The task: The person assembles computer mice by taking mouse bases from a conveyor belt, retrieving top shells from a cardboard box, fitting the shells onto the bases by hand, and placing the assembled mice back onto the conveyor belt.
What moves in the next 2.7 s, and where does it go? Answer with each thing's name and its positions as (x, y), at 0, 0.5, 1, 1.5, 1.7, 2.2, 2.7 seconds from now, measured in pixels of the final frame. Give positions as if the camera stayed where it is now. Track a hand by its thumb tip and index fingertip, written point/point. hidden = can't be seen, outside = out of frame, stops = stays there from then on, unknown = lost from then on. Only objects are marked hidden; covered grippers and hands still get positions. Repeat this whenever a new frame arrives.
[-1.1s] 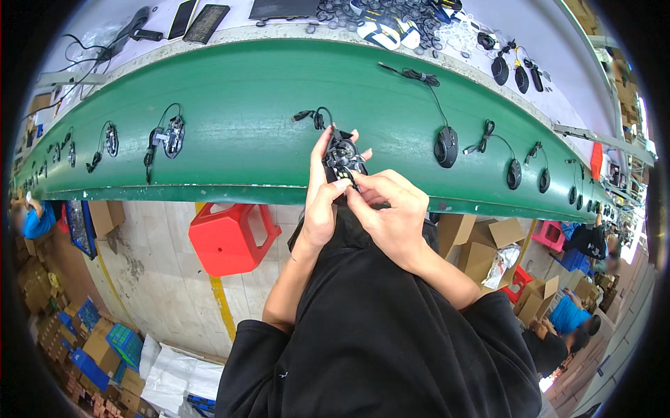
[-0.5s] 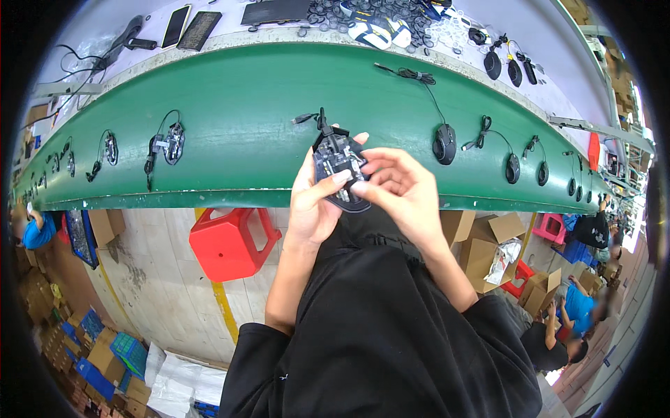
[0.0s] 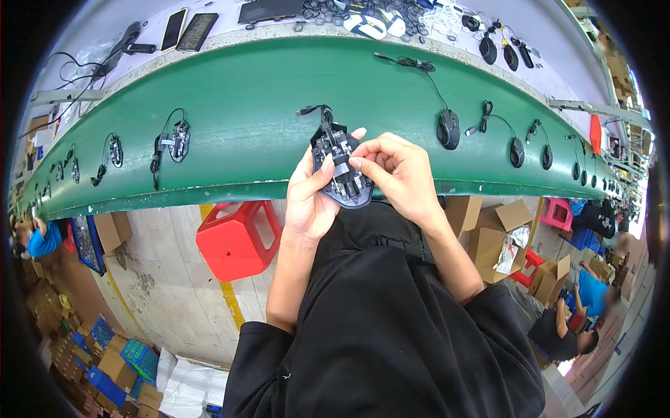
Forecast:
open wired mouse base: (339, 165) (337, 173) (340, 156) (306, 158) (305, 160) (361, 171) (372, 196)
black mouse top shell: hidden hidden hidden hidden hidden (433, 238) (424, 214)
left hand: (333, 156)/(339, 128) (356, 171)/(344, 141) (348, 152)/(338, 132) (319, 151)/(310, 135) (314, 153)/(300, 135) (369, 170)/(358, 154) (384, 198)/(371, 165)
right hand: (358, 165)/(359, 157) (364, 198)/(361, 183) (421, 228)/(417, 222) (437, 210)/(433, 210) (431, 201)/(425, 198) (444, 235)/(432, 229) (440, 221)/(421, 184)

